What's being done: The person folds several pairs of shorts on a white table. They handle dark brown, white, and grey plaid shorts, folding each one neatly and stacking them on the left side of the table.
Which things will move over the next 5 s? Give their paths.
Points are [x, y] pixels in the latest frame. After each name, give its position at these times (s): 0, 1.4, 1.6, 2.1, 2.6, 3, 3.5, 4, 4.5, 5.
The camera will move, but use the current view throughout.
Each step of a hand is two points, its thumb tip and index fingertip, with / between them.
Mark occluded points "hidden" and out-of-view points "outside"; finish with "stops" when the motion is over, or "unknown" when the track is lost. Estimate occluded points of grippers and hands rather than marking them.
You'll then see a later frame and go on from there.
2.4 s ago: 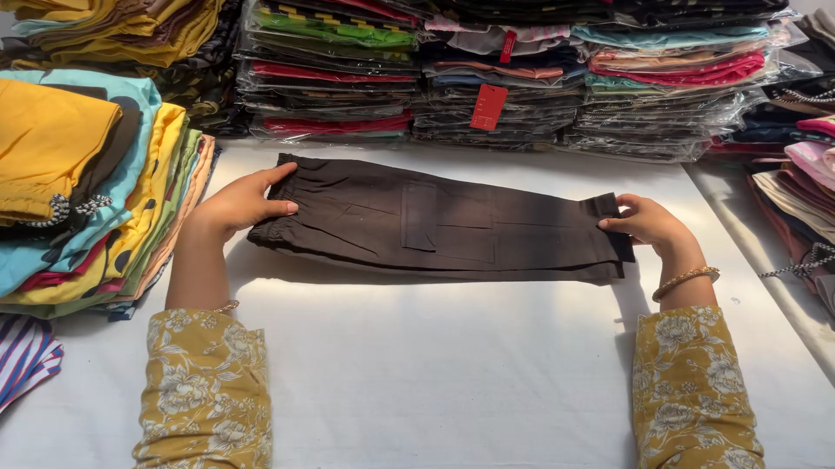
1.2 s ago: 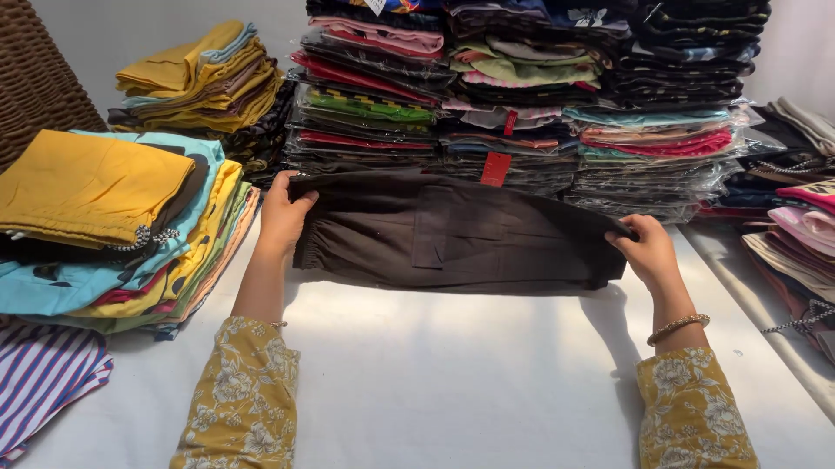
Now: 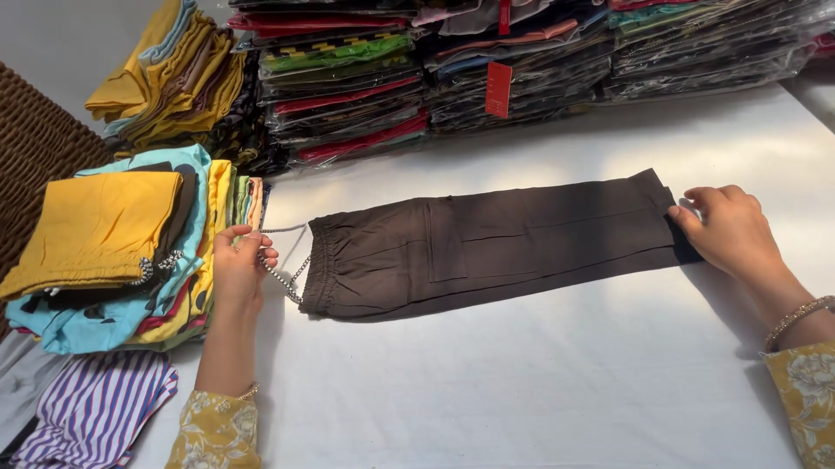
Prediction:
dark brown cargo shorts: [485, 248] [485, 243] [481, 246] [434, 252] [434, 257] [437, 261] [439, 259] [405, 252] [387, 253] [378, 256]
left hand: [260, 234]/[252, 230] [397, 277]/[398, 242] [402, 274]/[402, 241] [406, 277]/[405, 244] [479, 282]/[474, 240] [489, 281]/[482, 239] [499, 279]/[476, 232] [399, 245]/[411, 205] [335, 268]/[333, 236] [345, 264]/[323, 244]
right hand: [670, 211]/[691, 196] [675, 203]/[697, 191] [672, 188]/[688, 163] [476, 229]/[474, 212] [537, 226]/[540, 196] [531, 226]/[535, 195] [546, 217]/[564, 216] [529, 208]/[525, 196] [508, 236]/[503, 219] [436, 258]/[418, 235]

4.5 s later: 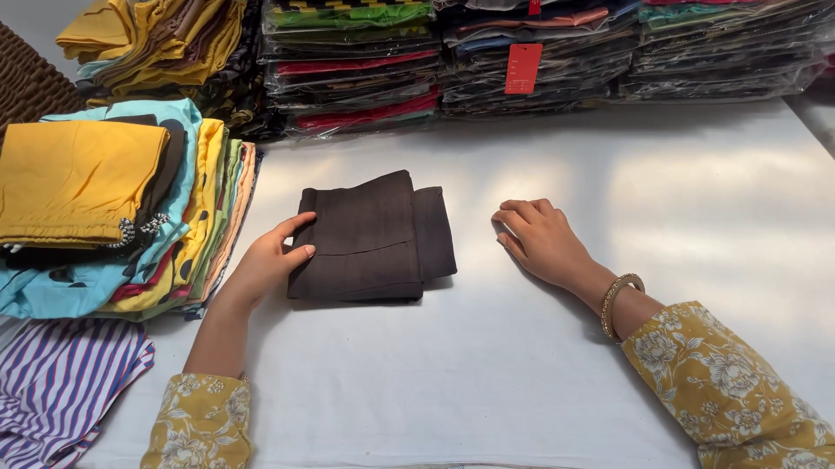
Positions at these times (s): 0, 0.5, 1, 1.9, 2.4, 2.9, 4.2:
dark brown cargo shorts: [370, 242] [343, 251] [337, 259] [439, 256] [437, 250] [452, 251] [441, 265]
left hand: [313, 253]/[313, 217] [323, 249]/[301, 224] [329, 247]/[301, 206] [459, 241]/[453, 206] [464, 240]/[456, 206] [417, 217]/[403, 192] [403, 251]/[377, 207]
right hand: [502, 239]/[498, 220] [425, 255]/[407, 227] [402, 247]/[392, 221] [481, 243]/[481, 208] [474, 288]/[469, 239] [518, 215]/[526, 202] [505, 281]/[485, 249]

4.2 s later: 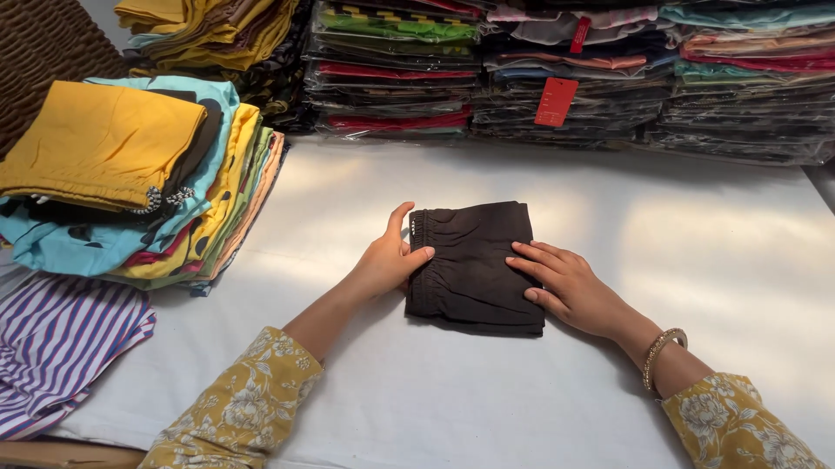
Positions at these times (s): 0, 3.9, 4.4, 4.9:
dark brown cargo shorts: [474, 268] [187, 135] stops
white cargo shorts: hidden hidden [730, 258] [419, 162]
right hand: [524, 294]/[508, 262] [513, 288]/[501, 261] [530, 297]/[519, 248] [708, 240]/[677, 224]

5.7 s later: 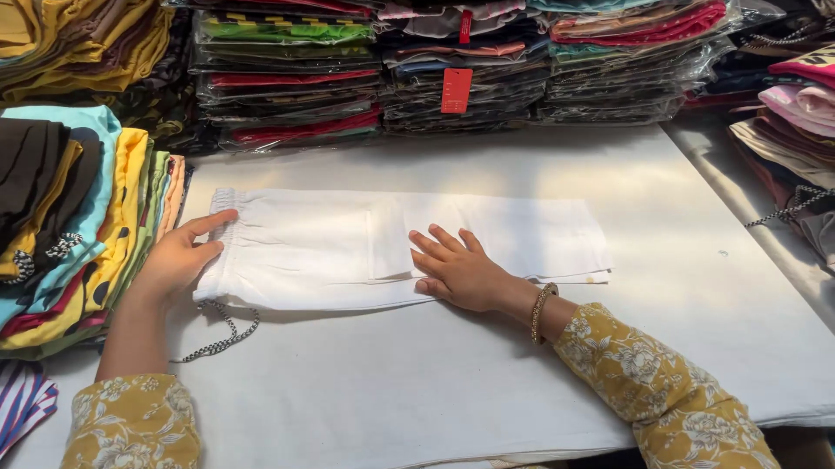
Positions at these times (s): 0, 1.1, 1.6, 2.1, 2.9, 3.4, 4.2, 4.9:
white cargo shorts: [398, 250] [405, 224] [410, 249] [400, 246] [406, 245] [349, 250] [355, 252] [415, 234]
left hand: [226, 251]/[239, 219] [204, 254]/[205, 241] [235, 248]/[229, 225] [246, 260]/[248, 223] [254, 260]/[242, 219] [251, 258]/[245, 224] [256, 259]/[249, 223] [293, 259]/[281, 217]
right hand: [421, 284]/[415, 253] [615, 213]/[612, 204] [575, 212]/[565, 203] [454, 225]/[462, 195] [596, 205]/[621, 194] [420, 198]/[425, 201] [471, 234]/[477, 208] [556, 203]/[559, 210]

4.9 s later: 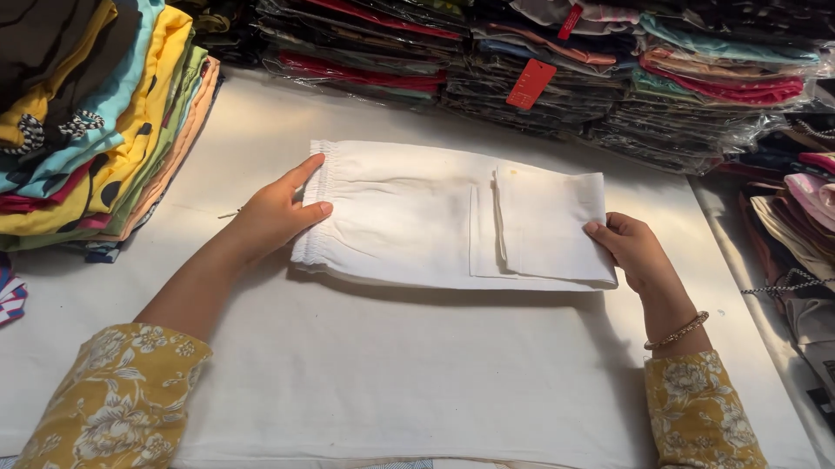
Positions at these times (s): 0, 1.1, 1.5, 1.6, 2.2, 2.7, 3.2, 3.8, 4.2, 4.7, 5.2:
white cargo shorts: [450, 218] [413, 231] [407, 229] [409, 226] [414, 220] [411, 220] [403, 214] [405, 222] [408, 230] [426, 219] [475, 221]
left hand: [329, 209]/[321, 160] [356, 215]/[347, 217] [358, 206]/[350, 215] [357, 204]/[348, 213] [352, 199]/[343, 205] [351, 196]/[343, 205] [339, 186]/[335, 198] [341, 196]/[340, 167] [402, 291]/[403, 225] [374, 236]/[396, 213] [429, 155]/[417, 117]
right hand: [585, 225]/[582, 232] [471, 162]/[462, 169] [462, 206]/[453, 182] [455, 217]/[446, 188] [495, 187]/[490, 163] [466, 196]/[454, 188] [434, 236]/[419, 198] [435, 227]/[430, 187] [431, 199]/[428, 166] [468, 314]/[463, 253] [558, 201]/[553, 207]

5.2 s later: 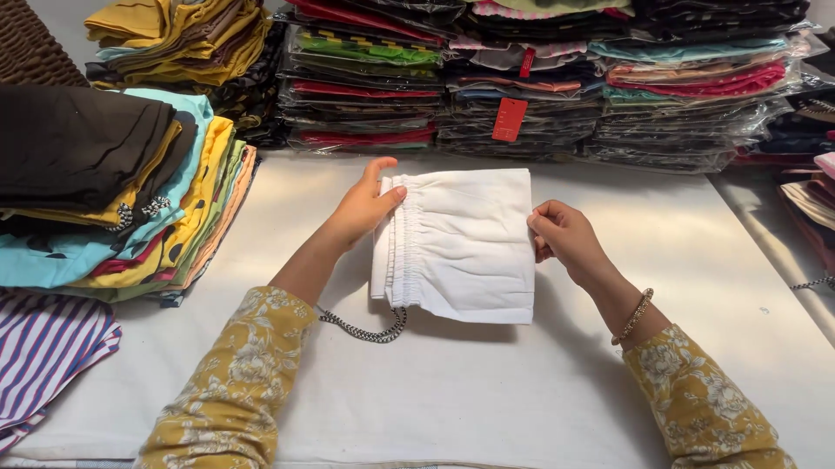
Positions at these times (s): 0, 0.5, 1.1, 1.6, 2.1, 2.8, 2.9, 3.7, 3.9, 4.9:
white cargo shorts: [457, 244] [458, 261] [457, 259] [450, 256] [454, 255] [457, 245] [465, 246] [456, 248] [445, 250] outside
left hand: [402, 193]/[392, 165] [410, 228]/[398, 236] [417, 249]/[411, 198] [404, 258]/[410, 218] [406, 244]/[401, 210] [345, 289]/[346, 281] [352, 266]/[359, 262] [365, 240]/[370, 225] [380, 240]/[368, 216] [72, 49]/outside
right hand: [532, 214]/[531, 221] [459, 266]/[450, 235] [453, 265]/[445, 235] [475, 231]/[485, 204] [473, 336]/[460, 285] [408, 284]/[396, 254] [421, 267]/[414, 252] [404, 308]/[392, 270] [400, 308]/[388, 265] [463, 245]/[461, 226]

